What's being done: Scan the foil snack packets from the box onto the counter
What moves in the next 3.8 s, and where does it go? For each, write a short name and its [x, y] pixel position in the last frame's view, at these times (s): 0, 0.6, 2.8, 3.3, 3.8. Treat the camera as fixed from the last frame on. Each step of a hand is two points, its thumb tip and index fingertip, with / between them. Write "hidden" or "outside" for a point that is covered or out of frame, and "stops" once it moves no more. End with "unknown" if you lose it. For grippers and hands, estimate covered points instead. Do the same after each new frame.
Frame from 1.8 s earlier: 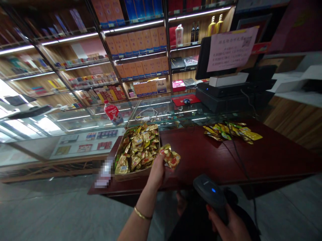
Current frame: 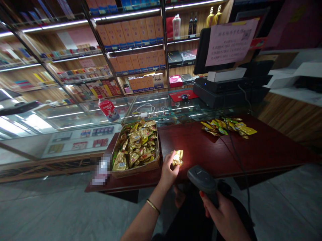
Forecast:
black handheld barcode scanner: [203, 182] [198, 175] hidden hidden hidden
gold foil snack packet: hidden hidden hidden [149, 147] [179, 170]
left hand: [178, 166]/[176, 151] [178, 166]/[176, 151] [152, 145]/[149, 145] [149, 152]/[151, 145] [169, 173]/[179, 170]
right hand: [201, 194]/[203, 202] [195, 183]/[195, 189] unknown

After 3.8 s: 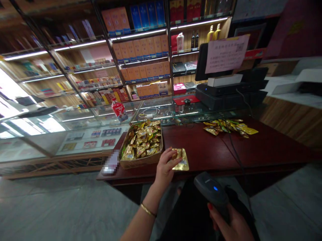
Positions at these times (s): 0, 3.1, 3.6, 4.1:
black handheld barcode scanner: hidden hidden [222, 197] [215, 181]
gold foil snack packet: hidden [150, 138] [184, 163] [177, 156]
left hand: [172, 162]/[180, 159] [154, 142]/[155, 144] [184, 155]/[178, 156] [175, 151]/[175, 150]

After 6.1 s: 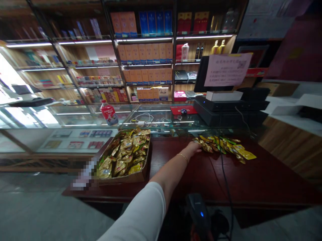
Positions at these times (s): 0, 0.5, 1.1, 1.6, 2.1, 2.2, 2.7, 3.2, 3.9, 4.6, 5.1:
black handheld barcode scanner: hidden [204, 202] [187, 171] [187, 170] [191, 167] [192, 166] [192, 168] [193, 172] [190, 173] [199, 171] [197, 172]
gold foil snack packet: hidden hidden hidden [135, 154] [168, 148] [169, 149] [166, 150] [170, 150] [170, 151] [194, 143] hidden
left hand: [203, 143]/[201, 141] [127, 160]/[131, 156] [112, 163]/[106, 158] [137, 162]/[135, 153] [169, 150]/[165, 142] [169, 151]/[165, 141] [169, 150]/[171, 147] [169, 149]/[168, 143] [170, 148]/[168, 144] [197, 144]/[195, 142] [131, 145]/[132, 137]

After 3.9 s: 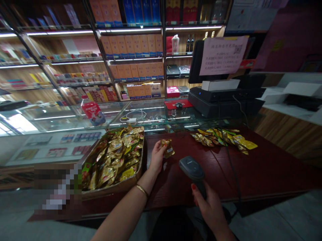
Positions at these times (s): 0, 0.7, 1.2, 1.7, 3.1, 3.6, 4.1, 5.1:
black handheld barcode scanner: [193, 172] [203, 168] [200, 170] [198, 170] [194, 174] [194, 174] [197, 173] [205, 165]
gold foil snack packet: [168, 149] [193, 138] hidden hidden hidden hidden hidden hidden
gold foil snack packet: hidden hidden hidden hidden [167, 146] [169, 145] [175, 144] [198, 135]
left hand: [168, 145]/[164, 142] [197, 138]/[194, 137] [120, 147]/[121, 137] unknown
right hand: [193, 185]/[192, 187] [201, 181]/[198, 186] [197, 185]/[196, 186] [195, 185]/[194, 186] [197, 189]/[194, 193] [198, 188]/[195, 192] [198, 189]/[197, 187] [207, 180]/[201, 182]

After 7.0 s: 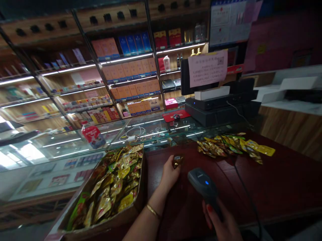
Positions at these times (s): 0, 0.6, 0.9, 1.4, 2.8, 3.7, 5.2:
gold foil snack packet: [178, 161] [177, 164] [177, 163] [184, 165] [194, 153] [194, 153] hidden
gold foil snack packet: hidden hidden hidden hidden hidden [171, 163] [196, 152]
left hand: [180, 169]/[180, 160] [181, 170]/[180, 162] [182, 170]/[180, 161] [189, 164]/[187, 164] [133, 163]/[128, 158] [174, 171]/[174, 154] [200, 156]/[194, 149]
right hand: [208, 207]/[204, 213] [207, 208]/[205, 217] [208, 208]/[205, 219] [208, 207]/[205, 215] [212, 210]/[208, 218] [209, 210]/[207, 220] [215, 204]/[208, 209]

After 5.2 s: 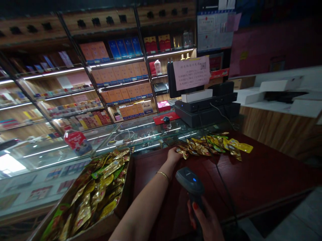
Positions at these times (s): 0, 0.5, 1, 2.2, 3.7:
gold foil snack packet: hidden hidden hidden [165, 163] [172, 149]
left hand: [186, 156]/[181, 149] [151, 151]/[152, 147] [112, 170]/[113, 163] [168, 170]/[167, 161] [176, 156]/[176, 152]

